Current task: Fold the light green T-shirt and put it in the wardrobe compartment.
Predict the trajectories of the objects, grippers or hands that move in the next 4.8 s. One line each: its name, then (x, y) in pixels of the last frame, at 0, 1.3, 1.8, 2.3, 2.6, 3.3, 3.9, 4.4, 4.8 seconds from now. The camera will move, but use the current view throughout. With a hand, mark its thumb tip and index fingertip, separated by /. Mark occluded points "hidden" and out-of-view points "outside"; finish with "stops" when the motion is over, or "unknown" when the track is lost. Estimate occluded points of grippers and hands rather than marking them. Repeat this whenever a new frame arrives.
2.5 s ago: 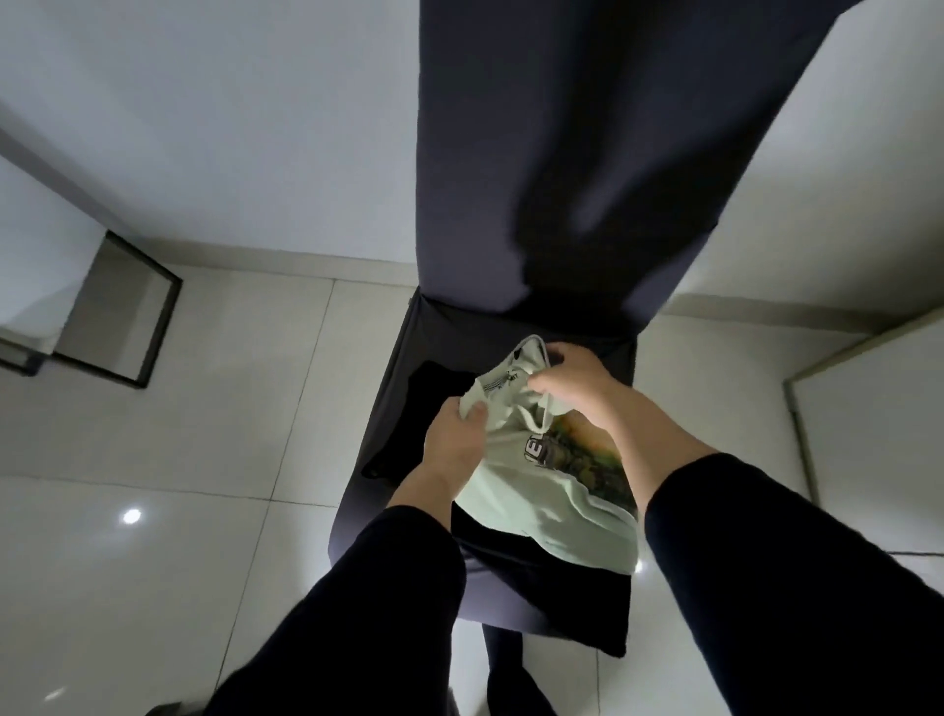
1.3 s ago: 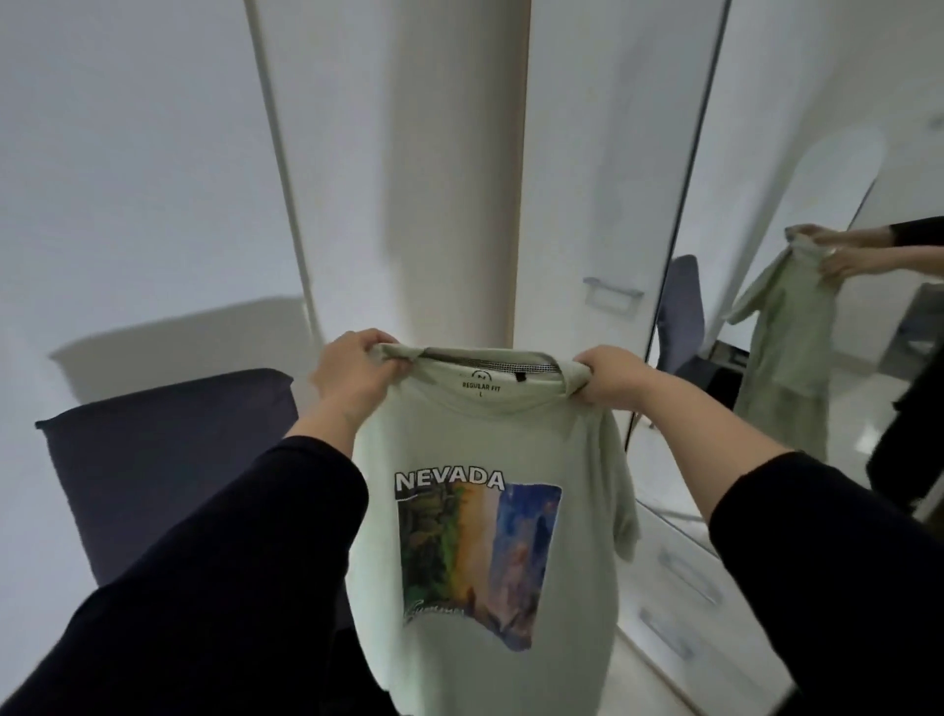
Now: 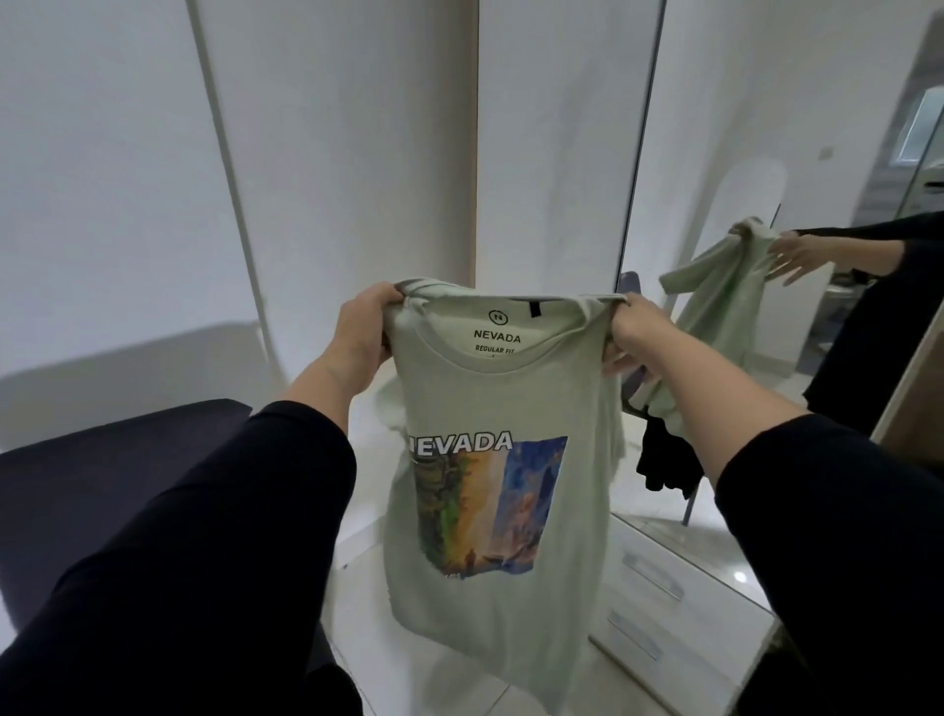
light green Nevada T-shirt: (494, 487) (408, 494) (225, 512) (178, 580) outside outside outside outside outside
left hand: (397, 300)/(407, 303) (316, 336)/(338, 338) (112, 330)/(144, 330) (71, 471)/(115, 470) outside outside outside outside outside
right hand: (621, 313)/(610, 325) (459, 312)/(425, 337) (277, 316)/(236, 343) (224, 441)/(191, 465) (311, 634)/(281, 672) (336, 649)/(327, 692) (322, 634)/(323, 637) (232, 680)/(232, 663) outside/(235, 692)

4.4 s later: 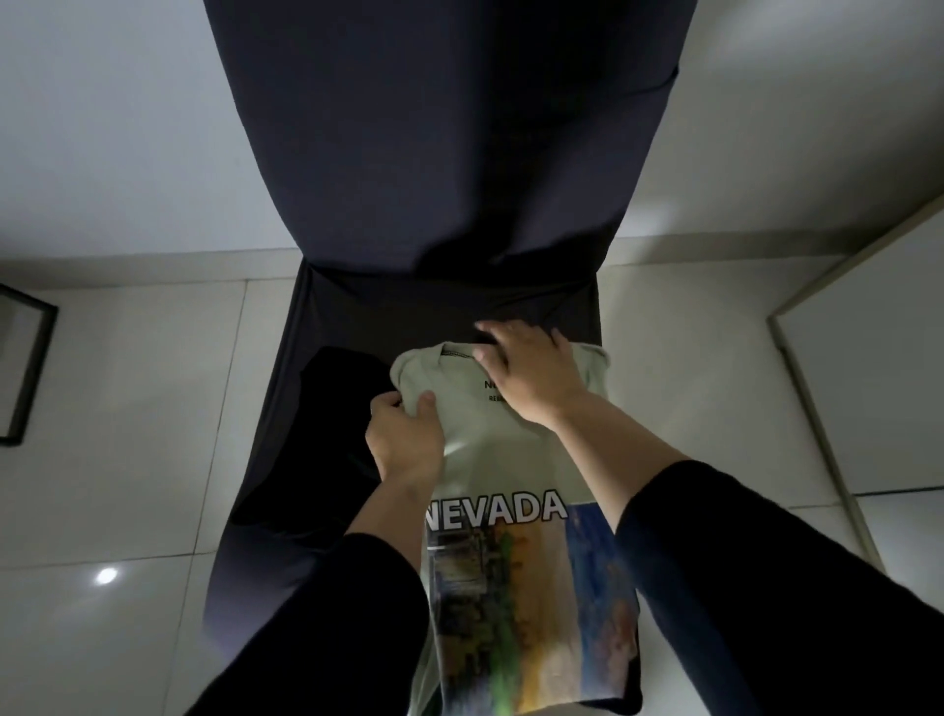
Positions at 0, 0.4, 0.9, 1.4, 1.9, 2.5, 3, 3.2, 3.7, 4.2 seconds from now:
light green Nevada T-shirt: (519, 524) (503, 534) (509, 542) (706, 604) hidden hidden hidden hidden hidden outside
left hand: (420, 388)/(395, 390) (381, 398)/(390, 395) (420, 401)/(398, 400) (513, 708)/(494, 689) unknown
right hand: (480, 343)/(482, 318) (446, 394)/(475, 355) (459, 395)/(498, 415) (815, 289)/(769, 344) unknown

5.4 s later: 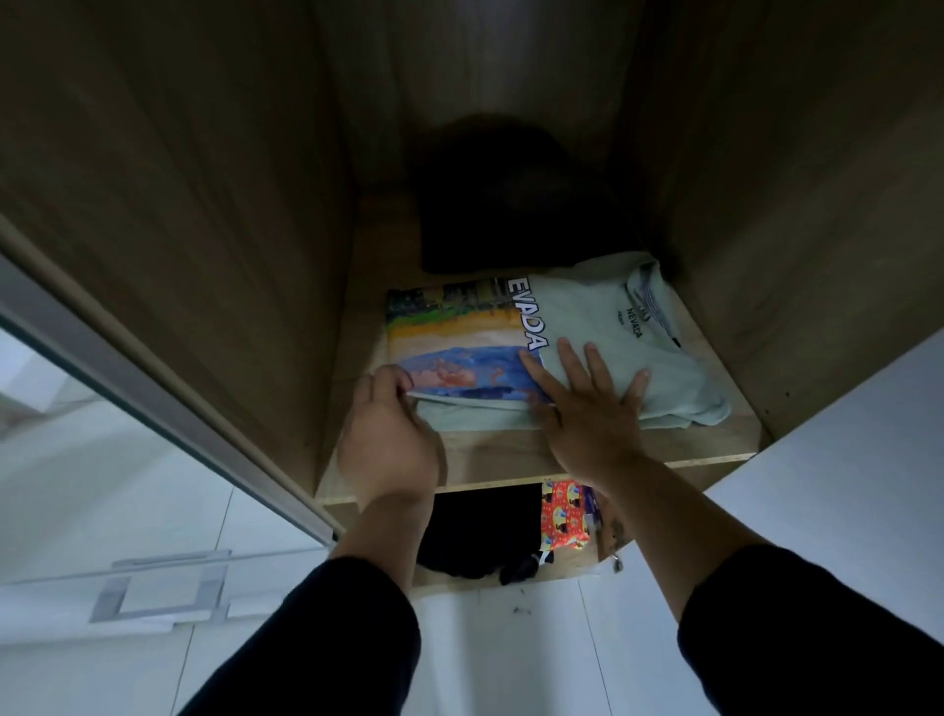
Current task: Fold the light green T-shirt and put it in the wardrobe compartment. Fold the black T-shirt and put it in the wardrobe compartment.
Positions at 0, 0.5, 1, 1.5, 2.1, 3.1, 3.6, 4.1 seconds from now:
left hand: (400, 402)/(410, 385) (399, 437)/(400, 430) (289, 579)/(321, 505) unknown
right hand: (532, 388)/(527, 342) (527, 411)/(524, 352) (522, 509)/(485, 396) unknown

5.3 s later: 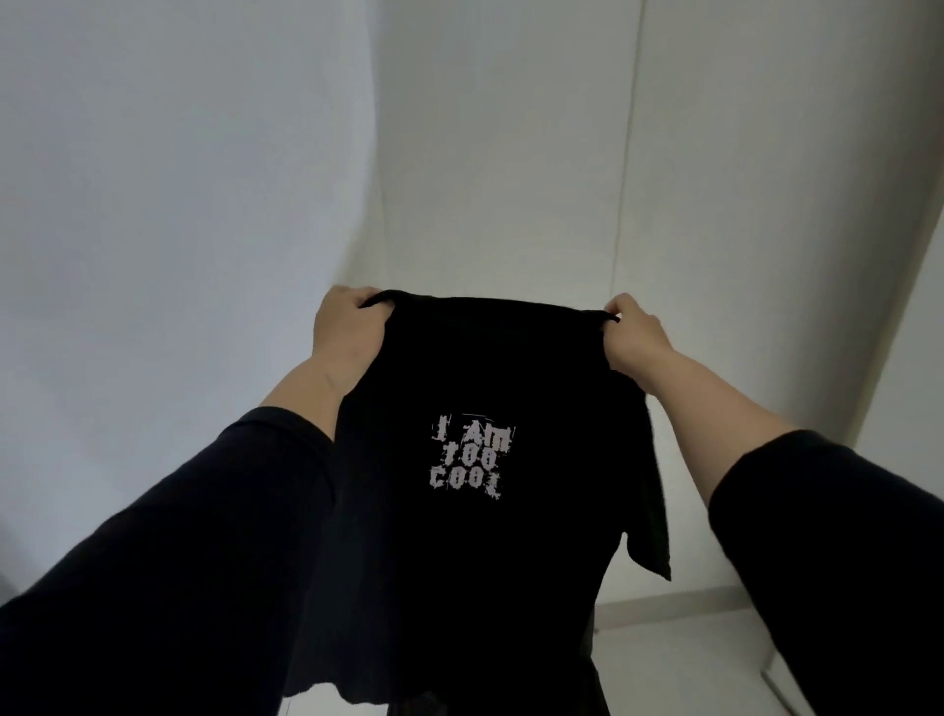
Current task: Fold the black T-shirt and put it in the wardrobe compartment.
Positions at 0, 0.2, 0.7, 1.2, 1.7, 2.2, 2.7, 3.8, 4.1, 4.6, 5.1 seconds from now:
black printed T-shirt: (479, 495) (477, 484) (492, 488) (503, 530) (504, 517) (493, 489) (475, 529) (524, 714) outside outside outside
left hand: (391, 301)/(402, 309) (393, 301)/(409, 303) (402, 269)/(440, 284) (429, 329)/(439, 338) (401, 411)/(398, 414) (396, 357)/(403, 359) (410, 348)/(429, 354) (476, 584)/(492, 608) outside outside outside
right hand: (612, 321)/(600, 319) (603, 308)/(607, 315) (588, 307)/(579, 307) (559, 339)/(545, 348) (568, 336)/(557, 346) (583, 323)/(576, 338) (541, 339)/(509, 362) (571, 569)/(544, 587) outside outside outside

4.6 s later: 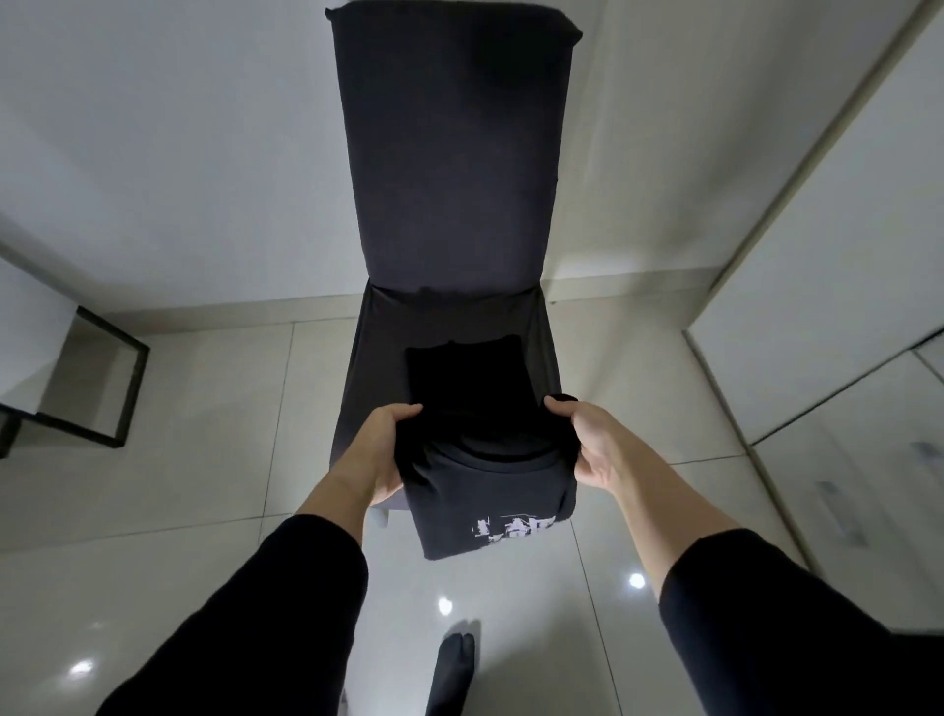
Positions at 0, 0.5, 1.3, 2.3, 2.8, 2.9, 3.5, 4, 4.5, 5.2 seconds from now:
black printed T-shirt: (484, 465) (486, 440) (485, 444) (511, 358) (722, 234) (840, 231) outside hidden outside outside
left hand: (424, 412)/(451, 415) (411, 341)/(407, 344) (408, 358)/(389, 358) (453, 419)/(447, 414) (564, 125)/(557, 134) (678, 80)/(667, 104) outside outside outside outside
right hand: (541, 407)/(525, 411) (515, 315)/(514, 321) (443, 367)/(456, 337) (536, 263)/(550, 256) outside outside unknown

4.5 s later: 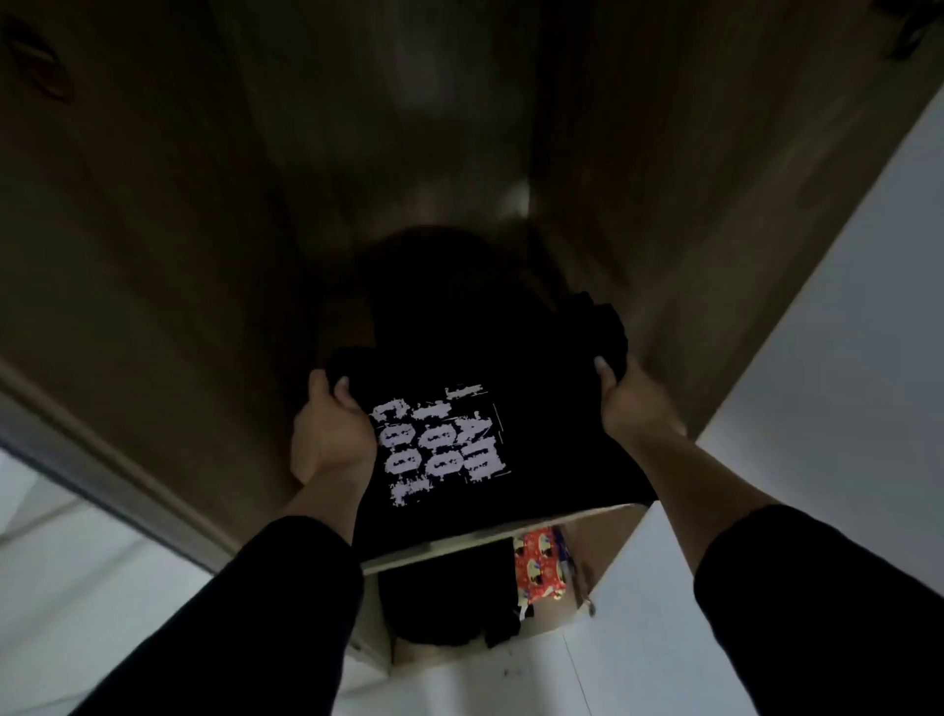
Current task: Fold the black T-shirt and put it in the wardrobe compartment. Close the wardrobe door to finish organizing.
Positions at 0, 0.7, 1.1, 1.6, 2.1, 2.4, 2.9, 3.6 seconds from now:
black printed T-shirt: (494, 428) (476, 436) (470, 475) (470, 475) (470, 475) (470, 475) (470, 475) hidden
white wardrobe door: (848, 384) (848, 384) (848, 384) (848, 384) (848, 384) (848, 384) (848, 384) outside
left hand: (334, 377)/(331, 379) (356, 394)/(327, 398) (384, 380)/(353, 344) unknown
right hand: (603, 353)/(615, 347) (564, 380)/(594, 371) (580, 360)/(602, 343) outside unknown

